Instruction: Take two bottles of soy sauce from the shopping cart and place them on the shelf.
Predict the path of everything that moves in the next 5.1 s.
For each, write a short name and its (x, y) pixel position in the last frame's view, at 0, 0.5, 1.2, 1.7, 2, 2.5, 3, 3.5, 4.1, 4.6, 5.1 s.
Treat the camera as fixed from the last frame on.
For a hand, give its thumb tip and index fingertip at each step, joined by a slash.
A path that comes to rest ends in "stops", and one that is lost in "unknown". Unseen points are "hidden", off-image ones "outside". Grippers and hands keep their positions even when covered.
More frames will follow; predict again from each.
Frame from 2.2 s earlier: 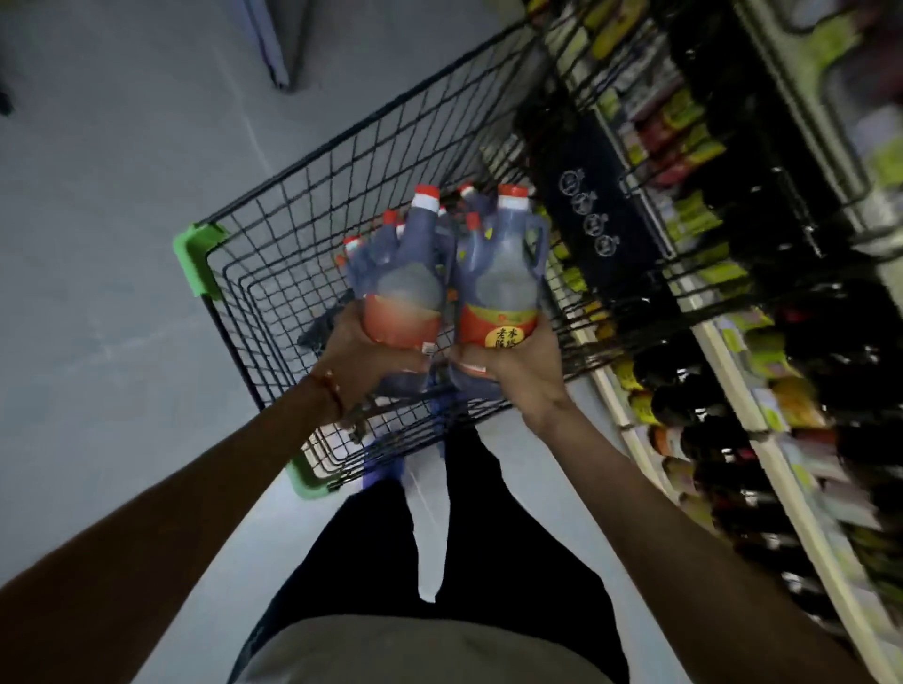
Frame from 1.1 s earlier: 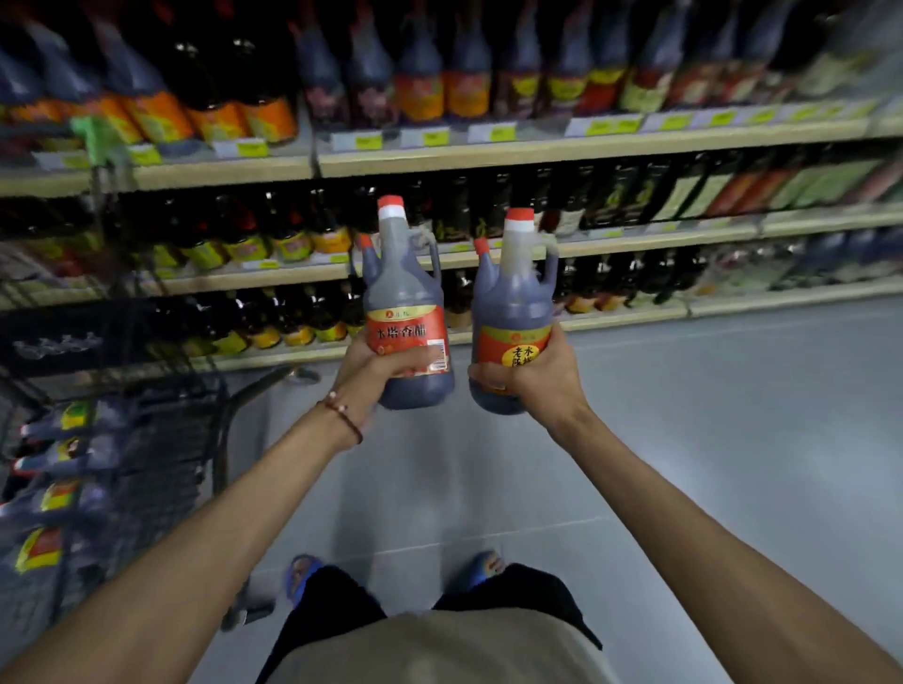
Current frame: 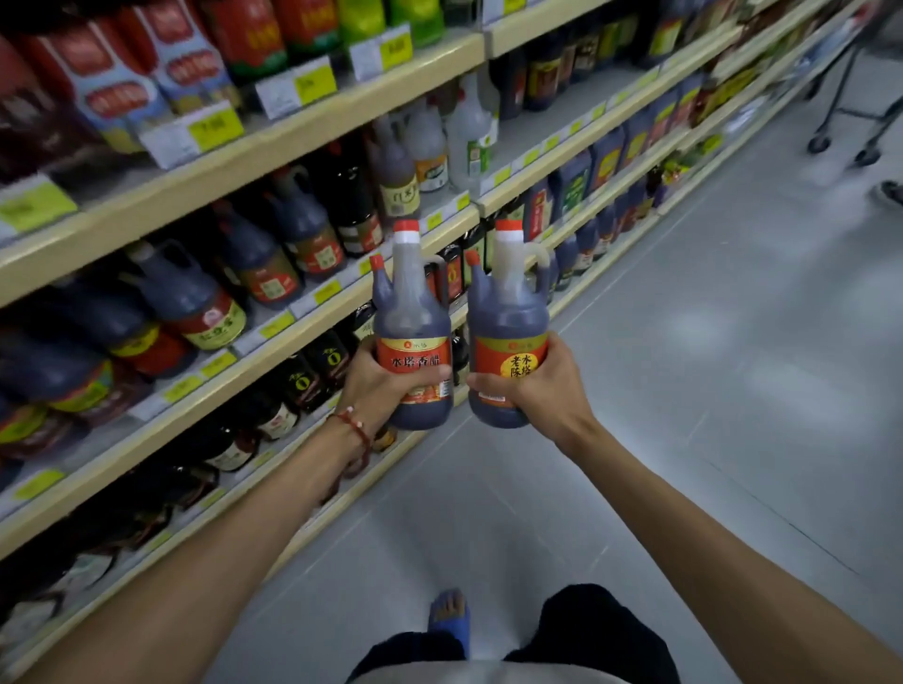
dark jug with red label and black lettering: (413, 336) (553, 218) (563, 126) (580, 101) (590, 110) (564, 78) (538, 90) stops
dark jug with red label and yellow circle: (508, 333) (636, 192) (626, 101) (620, 86) (624, 81) (611, 79) (602, 78) (600, 84) (591, 59) (560, 72) (541, 79)
left hand: (451, 378)/(413, 343) (587, 244)/(519, 231) (595, 144)/(543, 142) (604, 121)/(551, 116) (606, 133)/(565, 118) (578, 102)/(546, 79) (561, 106)/(515, 96) (549, 115)/(510, 107) (599, 87)/(577, 69) (579, 80)/(544, 73) (566, 101)/(527, 91)
right hand: (469, 376)/(509, 332) (619, 227)/(622, 202) (618, 135)/(614, 119) (621, 126)/(614, 98) (623, 122)/(616, 93) (605, 118)/(603, 88) (595, 116)/(596, 82) (594, 122)/(595, 88) (590, 89)/(585, 53) (558, 100)/(558, 68) (543, 111)/(531, 94)

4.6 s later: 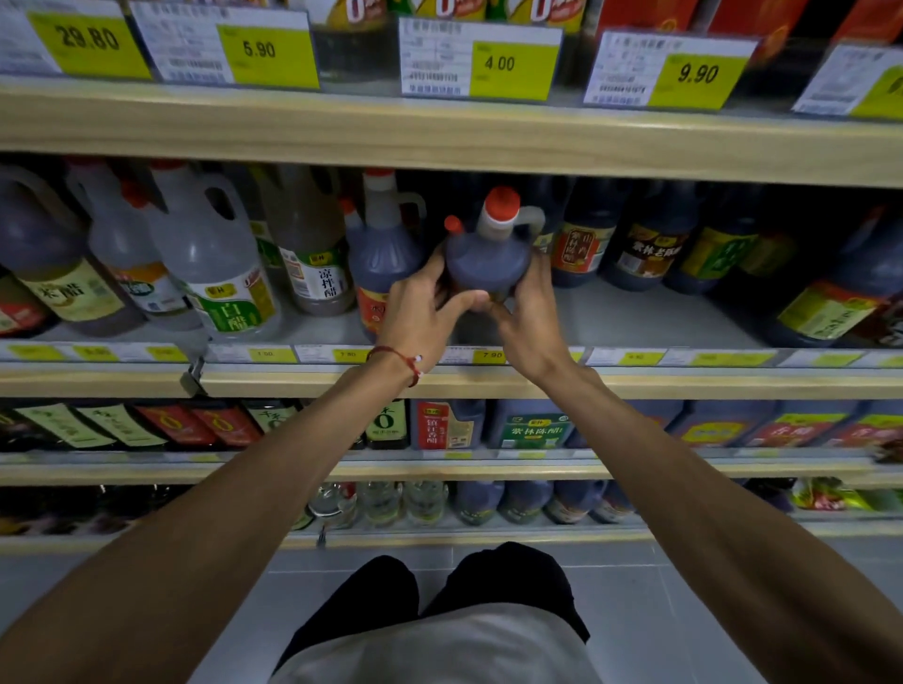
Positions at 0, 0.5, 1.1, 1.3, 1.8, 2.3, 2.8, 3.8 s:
dark jug with red label and yellow circle: (488, 257) (478, 249) (468, 257) (468, 257) (468, 257) hidden hidden hidden
left hand: (488, 289)/(457, 243) (465, 309)/(448, 254) (434, 328)/(427, 300) (399, 358)/(396, 321) (138, 636)/(117, 591) outside unknown
right hand: (480, 298)/(518, 248) (461, 299)/(493, 262) (501, 324)/(497, 302) (472, 353)/(482, 327) (241, 566)/(283, 500) outside unknown

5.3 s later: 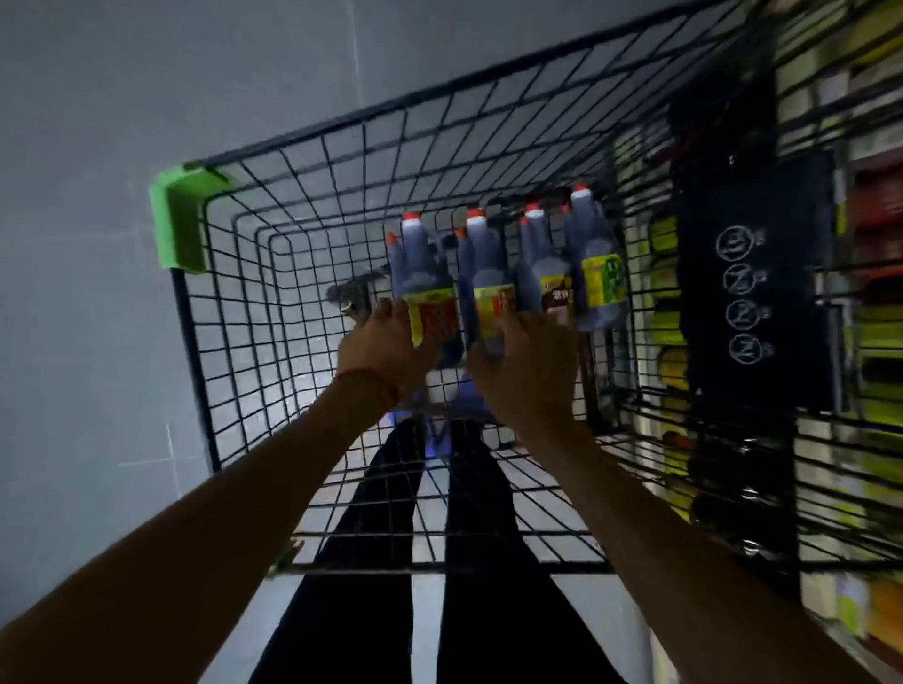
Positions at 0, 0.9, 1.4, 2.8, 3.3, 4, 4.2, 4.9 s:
dark jug with yellow-topped dark red label: (426, 293) (395, 296) (386, 297) (421, 366) (705, 681) outside outside outside
dark jug with yellow label and red panel: (488, 286) (477, 292) (470, 299) (623, 398) outside outside outside outside
left hand: (433, 324)/(404, 310) (426, 318)/(367, 286) (426, 317)/(368, 309) (486, 450)/(403, 346) outside/(649, 563) outside outside outside
right hand: (480, 344)/(492, 345) (459, 321)/(512, 285) (431, 338)/(498, 299) (530, 474)/(608, 395) outside outside outside outside

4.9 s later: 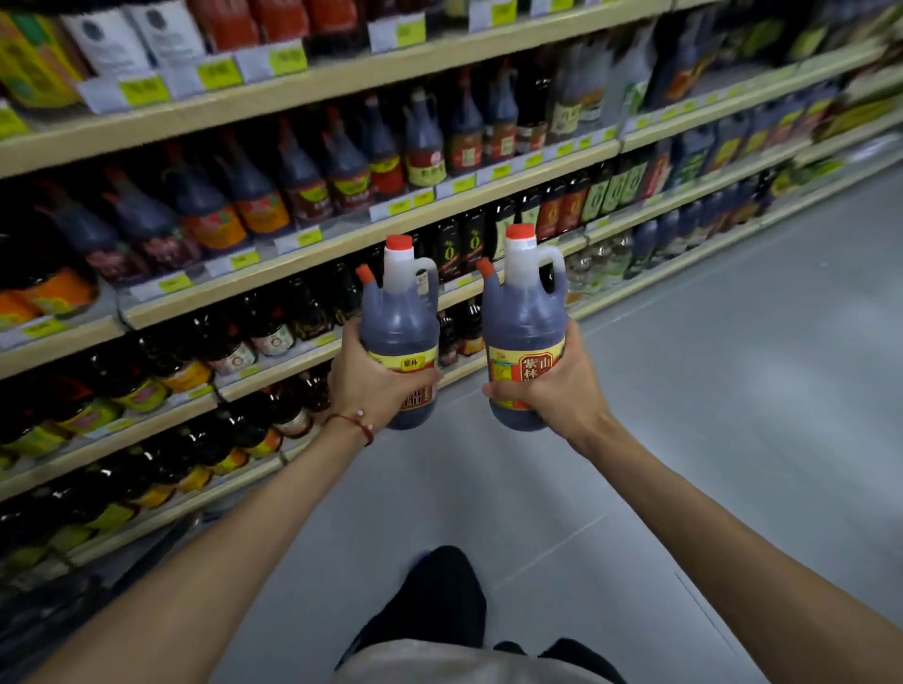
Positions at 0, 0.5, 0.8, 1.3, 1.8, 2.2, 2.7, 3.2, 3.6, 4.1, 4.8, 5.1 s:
dark jug with yellow-topped dark red label: (401, 336) (552, 184) (625, 139) (729, 92) (751, 57) (748, 52) (772, 47) (747, 47) (729, 52) (717, 55) stops
dark jug with yellow label and red panel: (523, 334) (642, 190) (710, 147) (817, 87) (812, 54) (812, 41) (823, 33) (809, 31) (804, 40) (801, 42) (805, 29) (804, 26)
left hand: (442, 368)/(382, 320) (586, 198)/(537, 175) (657, 154)/(613, 132) (760, 104)/(716, 85) (783, 63)/(739, 50) (778, 51)/(737, 46) (800, 50)/(767, 39) (767, 50)/(744, 30) (754, 58)/(724, 47) (744, 64)/(711, 58) (813, 44)/(797, 32) (805, 44)/(797, 30)
right hand: (488, 392)/(533, 331) (606, 219)/(641, 197) (675, 171)/(703, 156) (792, 107)/(800, 98) (793, 77)/(806, 60) (802, 63)/(799, 49) (815, 62)/(815, 40) (791, 62)/(805, 33) (784, 70)/(804, 39) (787, 70)/(796, 45) (796, 58)/(797, 37) (789, 55)/(794, 23)

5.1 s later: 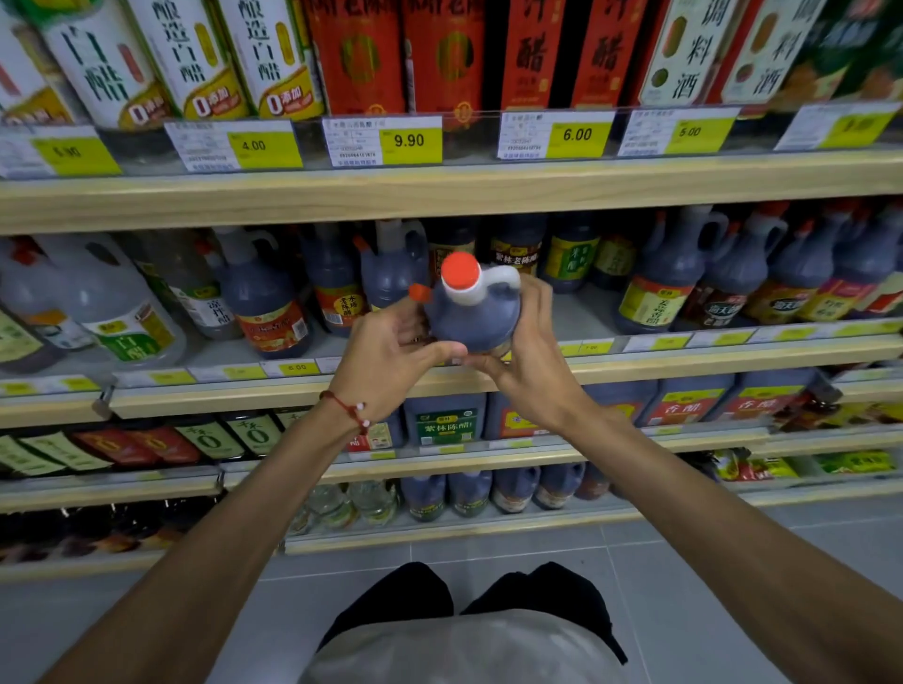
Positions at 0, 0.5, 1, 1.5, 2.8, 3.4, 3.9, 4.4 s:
dark jug with yellow label and red panel: (473, 307) (480, 286) (474, 270) (471, 277) hidden hidden hidden hidden
left hand: (459, 352)/(449, 313) (471, 316)/(449, 280) (464, 316)/(440, 262) (467, 335)/(453, 285) outside outside outside unknown
right hand: (468, 351)/(501, 283) (479, 322)/(503, 268) (470, 307)/(492, 268) (501, 317)/(498, 279) outside outside outside unknown

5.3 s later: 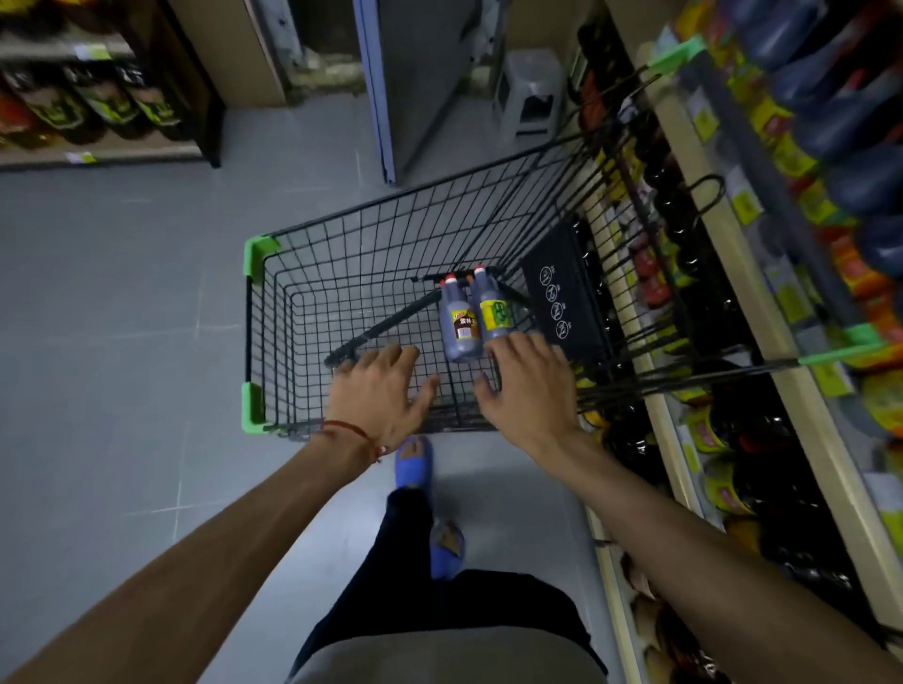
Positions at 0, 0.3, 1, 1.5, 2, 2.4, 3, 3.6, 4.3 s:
dark jug with brown and yellow label: (459, 322) (459, 322) (459, 313) (439, 322) (427, 328) (427, 328) (424, 314) (401, 290) (574, 517)
dark jug with green and yellow label: (491, 309) (491, 309) (491, 309) (488, 306) (474, 314) (473, 317) (473, 311) (469, 309) (627, 649)
left hand: (434, 374)/(411, 364) (453, 311)/(435, 306) (480, 325)/(441, 322) (458, 336)/(421, 327) (448, 342)/(412, 334) (450, 334)/(417, 340) (448, 327)/(418, 323) (406, 328)/(393, 284) (528, 592)/(577, 486)
right hand: (484, 379)/(496, 357) (494, 320)/(500, 310) (488, 333)/(493, 321) (486, 328)/(501, 319) (455, 336)/(475, 332) (458, 339)/(469, 339) (460, 342)/(466, 328) (418, 345)/(447, 327) (508, 640)/(593, 626)

